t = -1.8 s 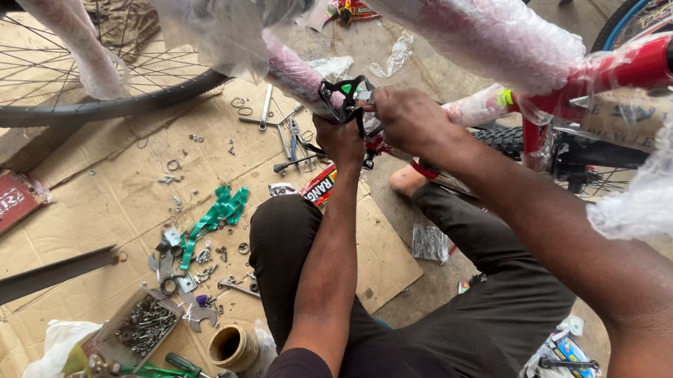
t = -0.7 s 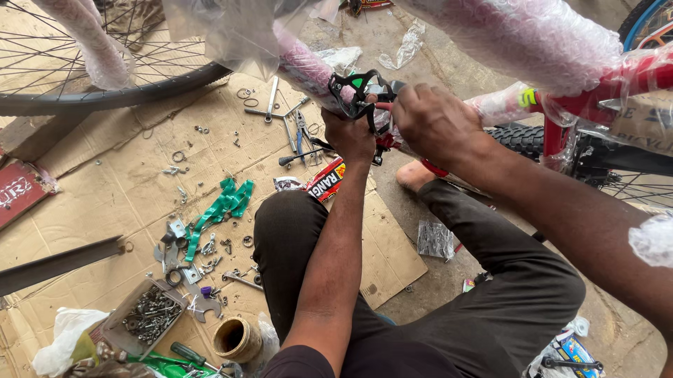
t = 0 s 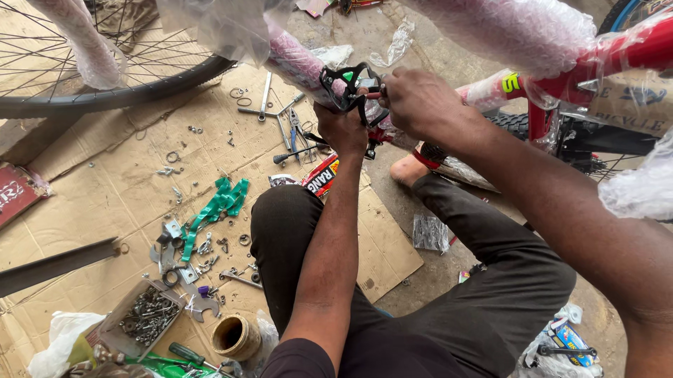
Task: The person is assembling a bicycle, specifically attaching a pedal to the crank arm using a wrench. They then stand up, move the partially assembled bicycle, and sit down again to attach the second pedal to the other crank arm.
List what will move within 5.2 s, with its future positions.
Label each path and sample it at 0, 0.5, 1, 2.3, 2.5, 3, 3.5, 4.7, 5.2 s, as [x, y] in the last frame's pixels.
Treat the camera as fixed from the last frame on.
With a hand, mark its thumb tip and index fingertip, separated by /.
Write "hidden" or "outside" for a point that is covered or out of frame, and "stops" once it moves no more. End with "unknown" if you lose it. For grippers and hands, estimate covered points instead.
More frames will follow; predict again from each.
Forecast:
right hand: [388, 99]/[399, 99] [382, 95]/[402, 98] [389, 90]/[392, 93] [378, 82]/[392, 92] [378, 77]/[391, 97] [380, 107]/[406, 97] [367, 82]/[388, 86] [375, 97]/[398, 97] [378, 107]/[384, 123]

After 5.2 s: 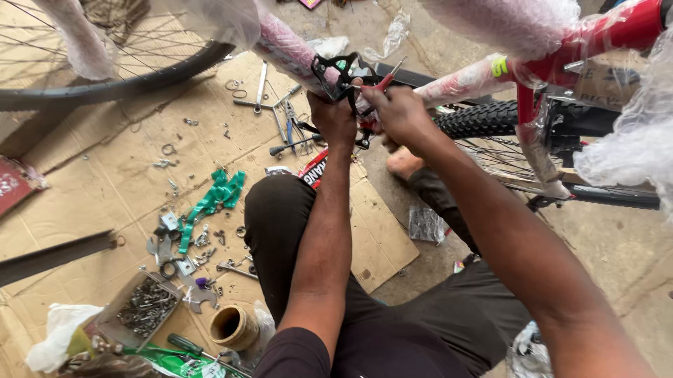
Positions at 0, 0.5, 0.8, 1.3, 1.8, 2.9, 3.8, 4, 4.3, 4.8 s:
red three-way hex wrench: [382, 85] [368, 79] [364, 80] [374, 88] [385, 82] [384, 84] [385, 78] [379, 80] [391, 81] [381, 81]
left hand: [357, 79]/[327, 78] [357, 82]/[326, 74] [355, 80]/[327, 73] [357, 89]/[328, 76] [358, 85]/[323, 79] [363, 81]/[333, 82] stops
right hand: [373, 98]/[380, 114] [380, 76]/[384, 94] [363, 76]/[377, 84] [374, 92]/[370, 99] [366, 83]/[365, 90] [391, 92]/[387, 83] [396, 96]/[381, 79] [386, 84]/[382, 77] [384, 75]/[378, 90] [389, 111]/[378, 94]

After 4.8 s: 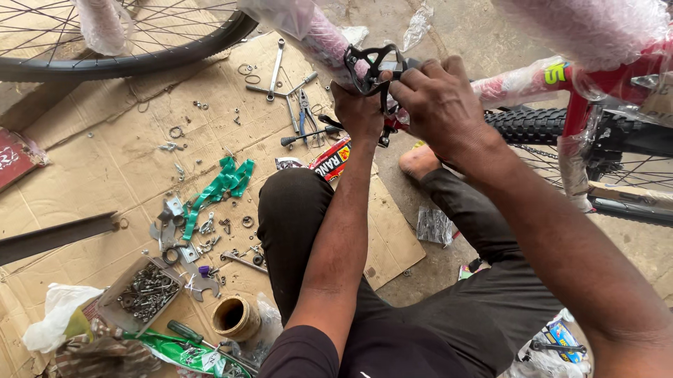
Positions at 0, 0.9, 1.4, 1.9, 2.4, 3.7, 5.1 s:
red three-way hex wrench: [404, 77] [405, 72] [402, 73] [405, 83] [394, 81] [401, 74] [392, 68]
left hand: [388, 72]/[353, 74] [386, 72]/[355, 74] [378, 73]/[347, 69] [379, 70]/[344, 66] [377, 70]/[346, 67] [382, 69]/[350, 69] [378, 63]/[344, 63]
right hand: [410, 109]/[400, 91] [408, 94]/[400, 74] [396, 73]/[397, 82] [422, 95]/[416, 64] [396, 79]/[402, 75] [403, 72]/[399, 82] [398, 66]/[403, 68]

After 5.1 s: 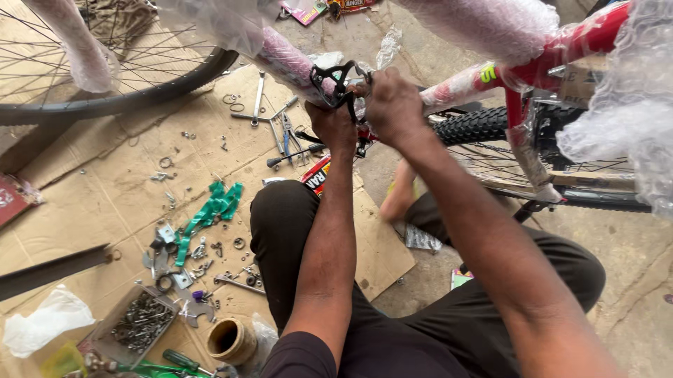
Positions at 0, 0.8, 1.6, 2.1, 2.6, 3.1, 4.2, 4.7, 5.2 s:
red three-way hex wrench: [365, 86] [360, 85] [347, 83] [337, 81] [369, 80] [365, 77] [370, 77] [372, 76] [370, 71]
left hand: [351, 82]/[321, 86] [343, 93]/[312, 91] [321, 83]/[300, 83] [327, 71]/[308, 75] [347, 67]/[315, 70] [354, 75]/[319, 77] [352, 72]/[317, 76] stops
right hand: [370, 83]/[375, 85] [362, 96]/[370, 99] [355, 127]/[354, 102] [351, 84]/[359, 54] [365, 79]/[383, 66] [369, 71]/[375, 90] [367, 62]/[372, 83] [388, 80]/[387, 65] [364, 63]/[378, 73]

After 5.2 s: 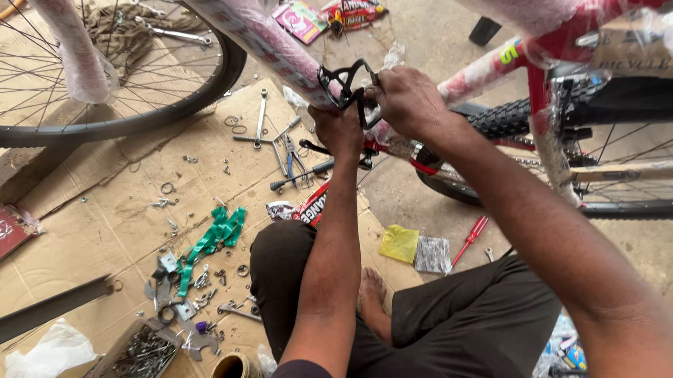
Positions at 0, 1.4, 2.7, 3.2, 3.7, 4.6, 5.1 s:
right hand: [368, 85]/[383, 94] [391, 96]/[382, 84] [378, 92]/[381, 100] [381, 94]/[369, 94] [373, 95]/[383, 92] [377, 79]/[377, 90] [374, 77]/[366, 88]

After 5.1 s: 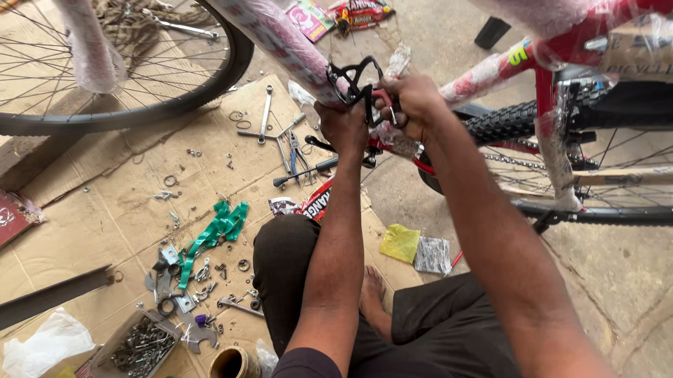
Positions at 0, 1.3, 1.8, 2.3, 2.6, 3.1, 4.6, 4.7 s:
red three-way hex wrench: [384, 97] [380, 91] [371, 94] [378, 90] [378, 89] [370, 90] [386, 94] [390, 94]
right hand: [381, 76]/[372, 88] [371, 84]/[383, 100] [396, 97]/[380, 76] [383, 87]/[395, 88] [373, 76]/[383, 82] [363, 74]/[358, 83] [396, 96]/[388, 83] [398, 108]/[392, 90]

